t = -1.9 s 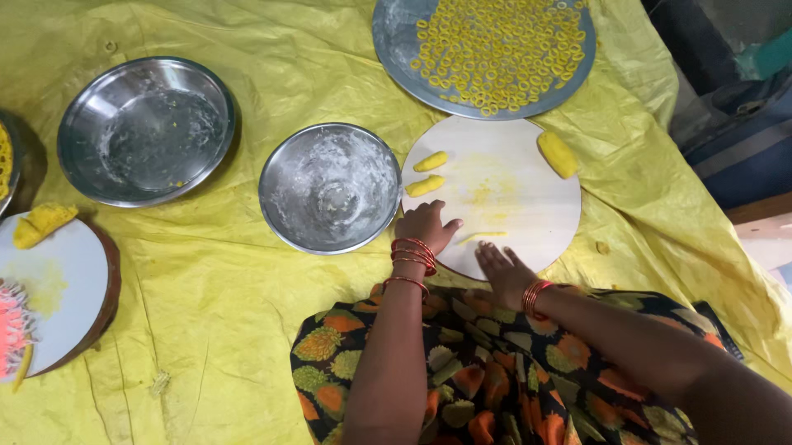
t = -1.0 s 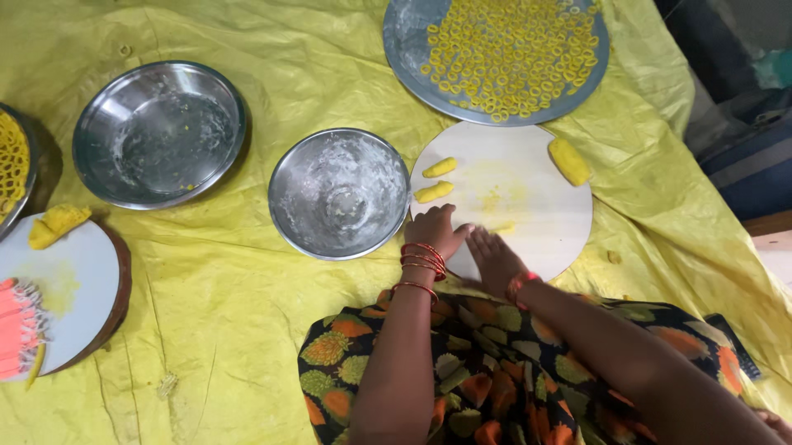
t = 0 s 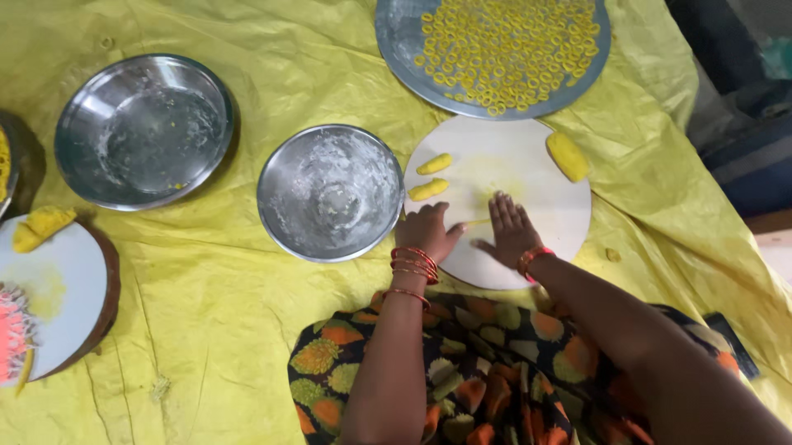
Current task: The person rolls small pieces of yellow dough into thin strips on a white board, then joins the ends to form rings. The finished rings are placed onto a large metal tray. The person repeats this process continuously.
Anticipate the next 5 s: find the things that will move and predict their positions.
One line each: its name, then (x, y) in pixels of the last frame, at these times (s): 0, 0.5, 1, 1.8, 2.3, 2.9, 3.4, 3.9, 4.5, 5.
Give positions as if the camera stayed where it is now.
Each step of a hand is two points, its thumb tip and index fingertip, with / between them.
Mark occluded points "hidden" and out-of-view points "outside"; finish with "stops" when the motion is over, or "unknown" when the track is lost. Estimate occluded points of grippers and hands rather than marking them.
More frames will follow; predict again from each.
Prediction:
thin yellow dough strip: (483, 222) (482, 231) (494, 246) (506, 223) (498, 250) (489, 234) (486, 220) (500, 249) (493, 242) (480, 206)
left hand: (465, 227)/(443, 205) (467, 228)/(444, 206) (470, 233)/(447, 212) (471, 230)/(448, 209) (472, 233)/(449, 213) (471, 232)/(449, 211) (509, 315)/(503, 313) (508, 339)/(501, 334) stops
right hand: (474, 242)/(495, 199) (488, 268)/(493, 218) (478, 312)/(484, 262) (452, 256)/(466, 215) (482, 313)/(488, 269) (494, 263)/(505, 220) (487, 236)/(496, 191) (528, 305)/(522, 262) (485, 287)/(491, 243) (481, 181)/(474, 165)

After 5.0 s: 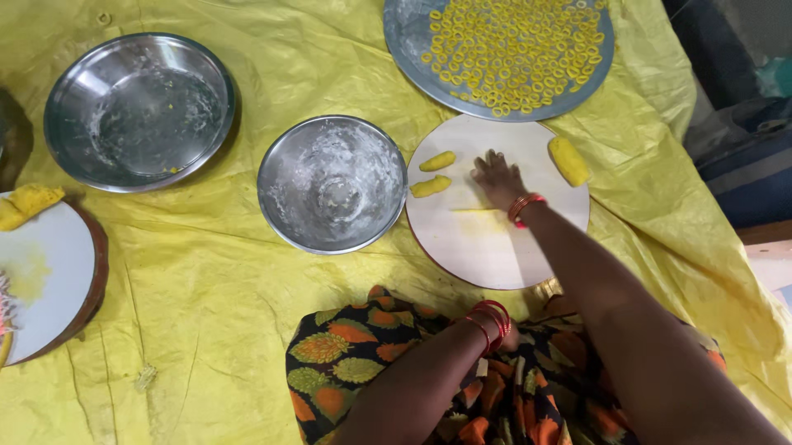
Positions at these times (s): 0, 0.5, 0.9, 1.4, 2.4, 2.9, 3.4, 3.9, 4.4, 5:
thin yellow dough strip: (479, 210) (485, 210) (481, 218) (505, 239) (477, 234) (473, 229) (473, 217) (488, 210) (498, 209) (498, 218)
left hand: (504, 344)/(498, 340) (495, 315)/(489, 313) (479, 243)/(475, 230) (498, 239)/(496, 233) (474, 216)/(486, 221) (464, 211)/(472, 205) (466, 205)/(470, 200) (480, 210)/(466, 197) (482, 210)/(476, 203) (485, 217)/(488, 211)
right hand: (481, 185)/(475, 169) (500, 212)/(497, 209) (490, 221)/(489, 217) (514, 234)/(505, 234) (512, 227)/(509, 219) (503, 215)/(500, 209) (484, 231)/(487, 222) (509, 216)/(506, 204) (520, 206)/(519, 197) (506, 216)/(501, 206)

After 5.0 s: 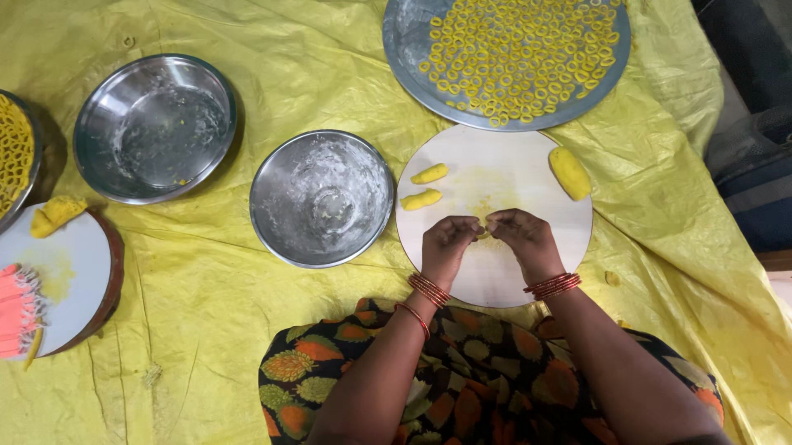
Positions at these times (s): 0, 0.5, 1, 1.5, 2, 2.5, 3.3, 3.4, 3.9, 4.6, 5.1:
thin yellow dough strip: (485, 230) (481, 238) (480, 237) (480, 240) (482, 241) (482, 237) (477, 238) (477, 236) (482, 209) (473, 120) (480, 124)
left hand: (472, 229)/(476, 222) (473, 234)/(479, 232) (471, 233)/(479, 235) (471, 235)/(479, 237) (476, 238)/(479, 237) (473, 233)/(479, 238) (471, 233)/(475, 229) (470, 231)/(475, 228) (466, 225)/(464, 215) (474, 225)/(470, 213) (465, 216)/(460, 205)
right hand: (492, 228)/(489, 218) (491, 236)/(489, 228) (492, 236)/(488, 225) (491, 237)/(486, 223) (491, 238)/(486, 224) (496, 234)/(491, 221) (489, 239)/(486, 230) (492, 237)/(485, 227) (499, 218)/(495, 212) (483, 129)/(483, 120) (522, 222)/(526, 218)

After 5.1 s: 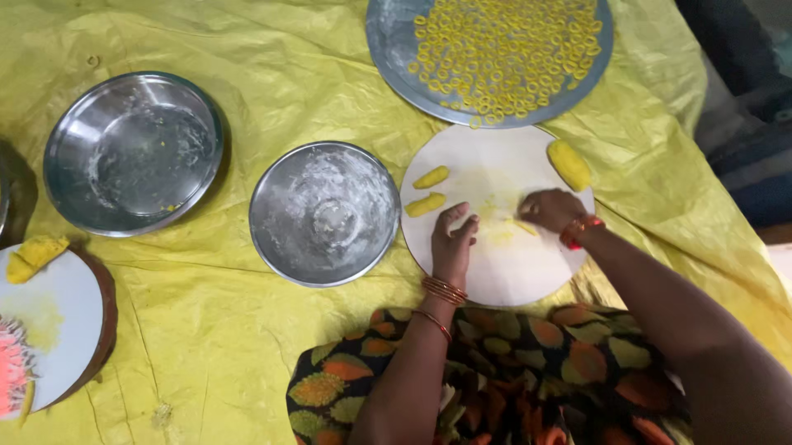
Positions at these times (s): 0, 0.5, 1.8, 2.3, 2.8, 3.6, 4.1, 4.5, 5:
short yellow dough strip: (525, 226) (510, 226) (510, 227) (507, 236) (507, 246) (506, 249) (506, 248) (504, 249) (501, 234)
left hand: (474, 217)/(466, 207) (496, 238)/(499, 240) (489, 227)/(490, 218) (499, 234)/(499, 227) (501, 244)/(502, 237) (492, 245)/(497, 248) (496, 241)/(498, 251) (497, 243)/(492, 250) (489, 230)/(493, 234)
right hand: (523, 218)/(526, 214) (522, 229)/(526, 222) (531, 226)/(528, 209) (517, 238)/(511, 231) (513, 243)/(511, 234) (517, 244)/(508, 240) (517, 244)/(508, 231) (515, 242)/(506, 233) (516, 237)/(506, 229)

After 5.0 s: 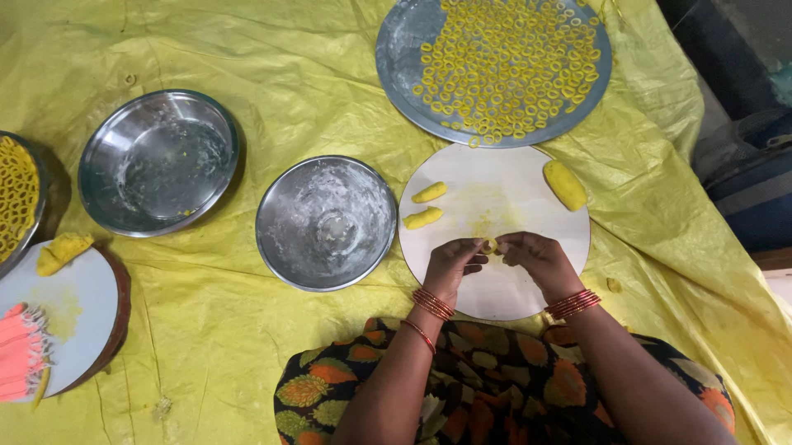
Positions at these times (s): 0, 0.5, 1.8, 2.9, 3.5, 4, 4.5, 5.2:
small yellow dough log: (422, 219) (422, 219) (422, 219) (482, 251) (479, 250) (497, 231) (505, 222) (485, 247)
left hand: (479, 241)/(485, 246) (480, 238)/(485, 240) (485, 248)/(489, 244) (475, 271)/(472, 253) (478, 264)/(480, 254) (449, 245)/(446, 236) (448, 241)/(429, 214) (458, 244)/(458, 240)
right hand: (507, 249)/(498, 241) (508, 252)/(503, 245) (544, 127)/(547, 124) (479, 266)/(475, 254) (498, 259)/(494, 252) (502, 243)/(498, 233) (532, 225)/(517, 218) (501, 244)/(490, 244)

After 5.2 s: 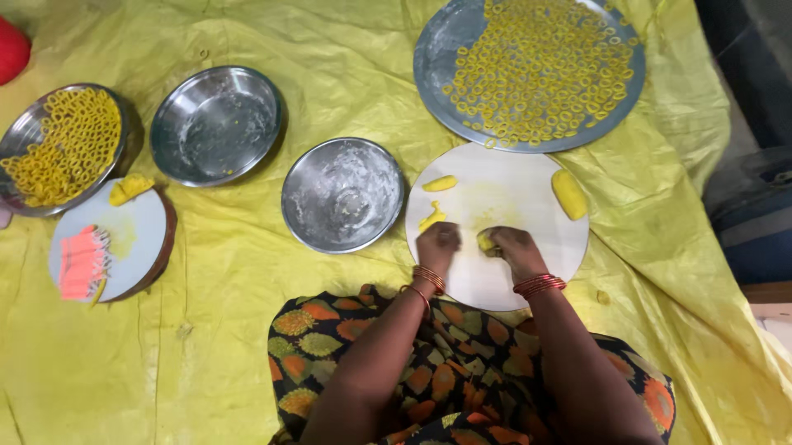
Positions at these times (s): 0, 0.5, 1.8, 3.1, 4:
small yellow dough log: (485, 241) (500, 225) (502, 218) (479, 233) (496, 225)
left hand: (457, 231)/(458, 228) (434, 227)/(434, 226) (454, 255)/(450, 234) (459, 246)/(458, 242) (428, 264)/(429, 268)
right hand: (493, 234)/(484, 234) (511, 221)/(502, 219) (511, 225)/(507, 207) (483, 249)/(482, 216) (515, 227)/(503, 209)

